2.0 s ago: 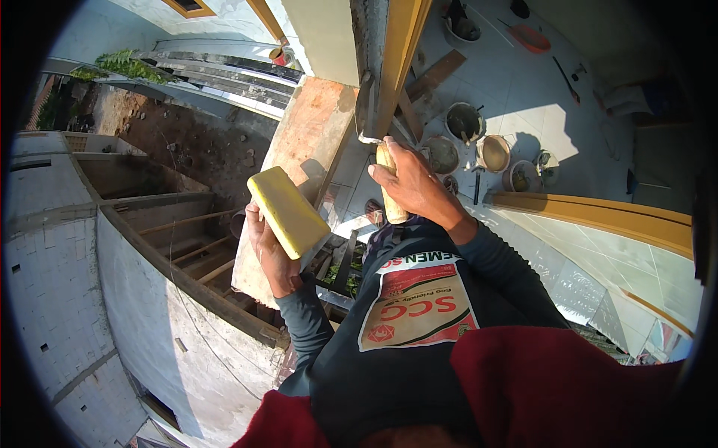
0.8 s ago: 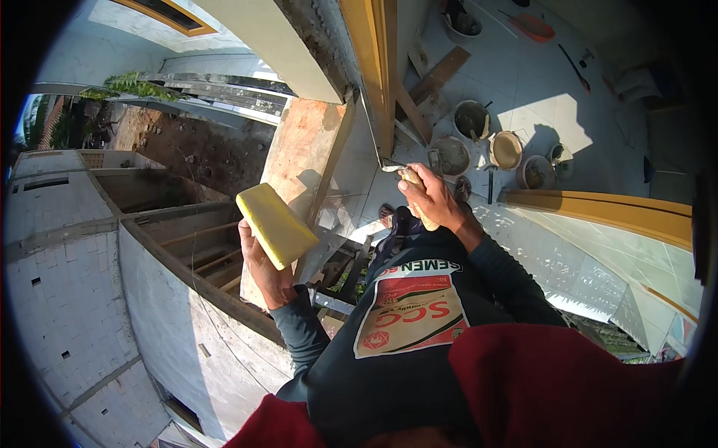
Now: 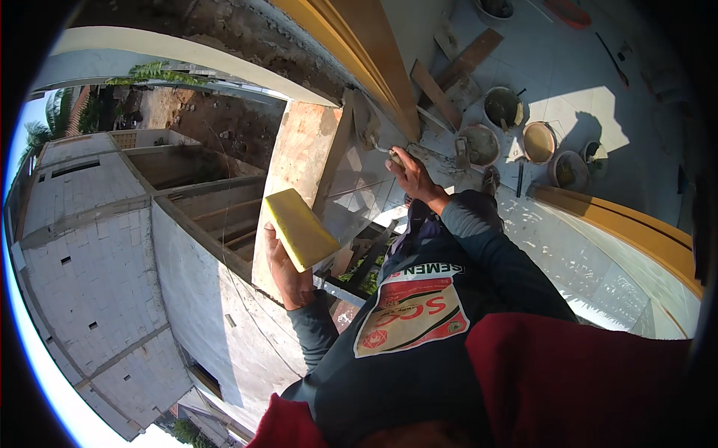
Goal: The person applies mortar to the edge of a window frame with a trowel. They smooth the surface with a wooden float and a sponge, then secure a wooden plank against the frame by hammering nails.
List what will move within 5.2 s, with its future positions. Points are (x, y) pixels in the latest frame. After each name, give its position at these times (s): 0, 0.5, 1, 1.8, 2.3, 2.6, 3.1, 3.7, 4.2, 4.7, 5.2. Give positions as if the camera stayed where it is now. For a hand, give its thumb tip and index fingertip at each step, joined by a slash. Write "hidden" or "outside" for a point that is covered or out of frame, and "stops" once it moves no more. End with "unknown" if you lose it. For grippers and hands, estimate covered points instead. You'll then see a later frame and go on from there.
yellow sponge float: (301, 230) (305, 218) (409, 174) (490, 160) (529, 152) (534, 142) stops
pointed trowel with wooden handle: (376, 144) (382, 150) (482, 170) (556, 194) (549, 185) (547, 178) (508, 157) (484, 160) stops
thin reddish wooden plank: (436, 95) (436, 95) (436, 95) (436, 95) (436, 95) (436, 95) (436, 95) (436, 95) (433, 90) (496, 112) (392, 241)
left hand: (286, 230)/(279, 213) (289, 218)/(283, 199) (388, 172)/(396, 153) (482, 164)/(480, 155) (526, 158)/(526, 149) (521, 159)/(518, 151) (448, 227)/(431, 219) (455, 210)/(438, 199) (425, 88)/(417, 91) (493, 123)/(485, 113) (376, 251)/(367, 241)
right hand: (388, 163)/(392, 147) (400, 168)/(402, 159) (481, 194)/(483, 191) (548, 216)/(548, 217) (546, 204)/(545, 207) (541, 195)/(541, 199) (501, 179)/(506, 173) (485, 179)/(487, 170) (522, 205)/(526, 201) (518, 138)/(521, 124) (464, 152)/(453, 145)

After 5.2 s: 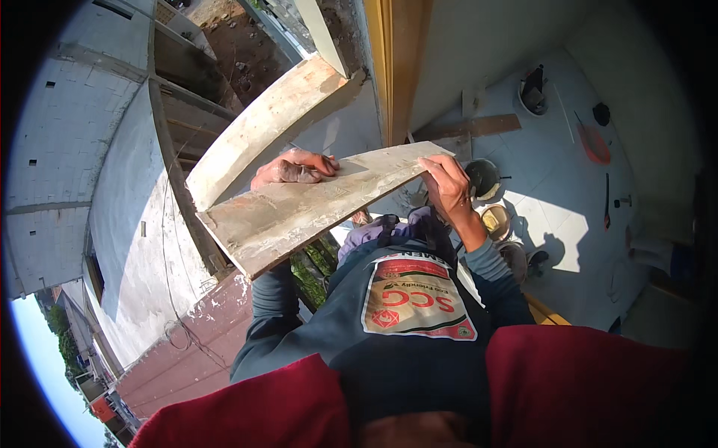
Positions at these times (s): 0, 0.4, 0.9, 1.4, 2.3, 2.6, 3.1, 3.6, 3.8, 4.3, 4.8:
thin reddish wooden plank: (331, 196) (187, 55) outside outside outside outside outside outside outside outside outside
left hand: (316, 188)/(313, 177) (171, 94)/(147, 71) (280, 43)/outside (349, 61)/(302, 6) (365, 59)/(318, 10) (367, 58)/(320, 10) (366, 61)/(320, 14) (369, 61)/(323, 16) (368, 62)/(323, 16) (371, 63)/(329, 16) (370, 65)/(331, 18)
right hand: (429, 173)/(423, 160) (351, 147)/(351, 135) outside outside outside outside outside outside outside outside unknown

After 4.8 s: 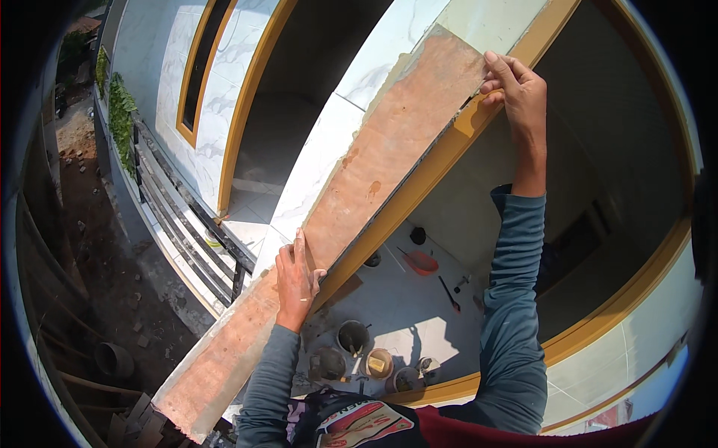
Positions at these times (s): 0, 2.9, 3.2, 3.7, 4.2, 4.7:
thin reddish wooden plank: (385, 151) (323, 141) (321, 150) (317, 187) (304, 185) (319, 177)
left hand: (320, 273)/(298, 230) (300, 256)/(330, 211) (320, 247)/(331, 196) (334, 249)/(300, 197) (313, 238)/(292, 186) (318, 233)/(321, 156)

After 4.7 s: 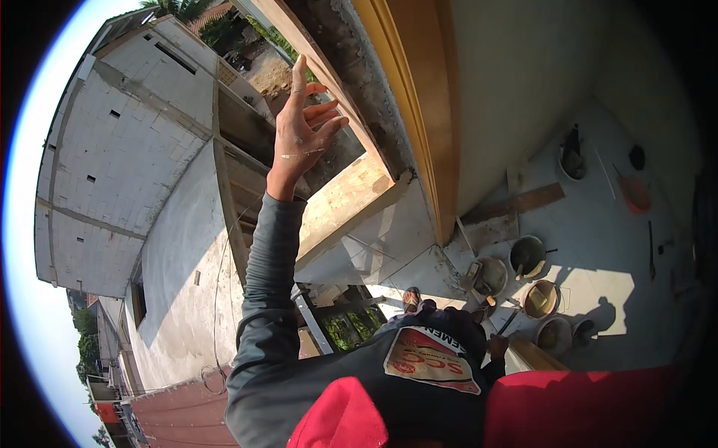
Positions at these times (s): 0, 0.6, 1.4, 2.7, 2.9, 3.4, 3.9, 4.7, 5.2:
thin reddish wooden plank: (320, 67) (320, 30) (318, 45) (359, 59) (338, 28) (351, 15) (387, 17) (462, 65) (472, 85)
left hand: (353, 116)/(303, 52) (360, 104)/(313, 36) (351, 93)/(304, 11) (341, 66)/outside (330, 52)/outside (343, 65)/outside (356, 64)/outside unknown
right hand: (484, 340)/(488, 341) (496, 325)/(496, 332) (496, 321)/(498, 326) (406, 177)/(414, 179) (404, 179)/(412, 181) (410, 180)/(417, 183) (415, 180)/(423, 184) (421, 178)/(431, 183) (427, 184)/(438, 184)

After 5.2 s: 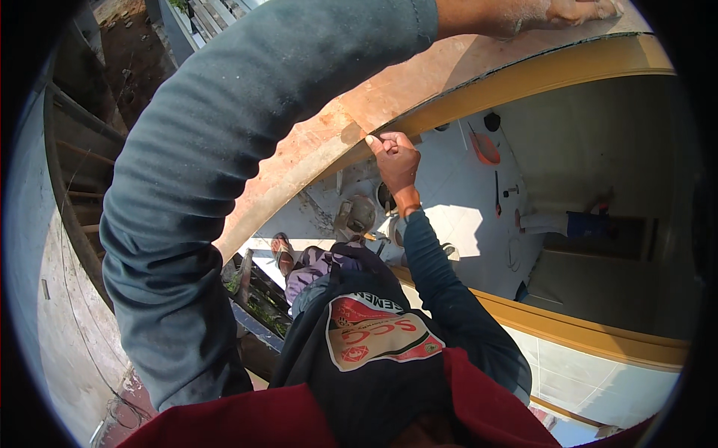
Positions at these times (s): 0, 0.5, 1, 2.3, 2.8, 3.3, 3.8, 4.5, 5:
thin reddish wooden plank: (460, 62) (459, 56) (437, 24) outside (419, 6) (395, 21) (408, 14) outside outside
right hand: (370, 137)/(381, 138) (366, 130)/(377, 132) (364, 139)/(374, 141) (347, 122)/(354, 124) (350, 124)/(358, 124) (347, 124)/(354, 123) (349, 121)/(356, 120) (346, 121)/(352, 118) (347, 170)/(357, 164)

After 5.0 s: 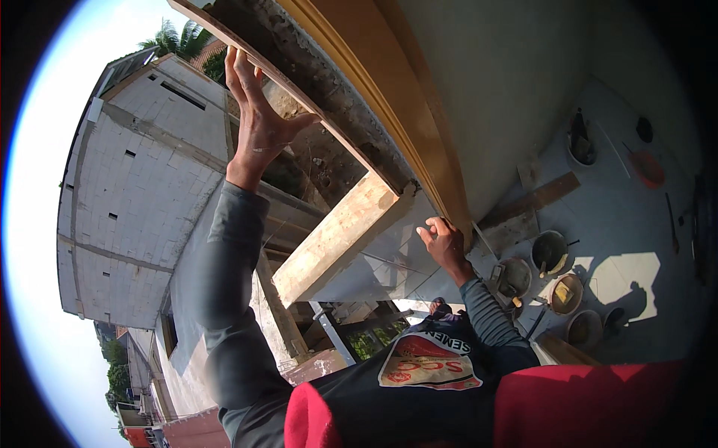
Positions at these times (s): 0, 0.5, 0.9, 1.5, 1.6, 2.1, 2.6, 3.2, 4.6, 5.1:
thin reddish wooden plank: (286, 85) (300, 97) (303, 100) (302, 107) (303, 105) (317, 107) (330, 113) (346, 115) (291, 87) (301, 95)
left hand: (320, 117)/(247, 45) (321, 119)/(247, 49) (320, 120)/(249, 49) (316, 122)/(253, 58) (317, 121)/(251, 57) (327, 116)/(256, 51) (328, 111)/(252, 41) (327, 107)/(249, 40) (328, 114)/(252, 44) (310, 82)/(226, 50)
right hand: (418, 230)/(427, 224) (392, 194)/(400, 193) (396, 194)/(403, 194) (394, 195)/(402, 196) (394, 196)/(402, 196) (395, 192)/(405, 184) (399, 192)/(408, 182) (402, 190)/(411, 181) (518, 312)/(526, 313) (523, 311)/(530, 312)

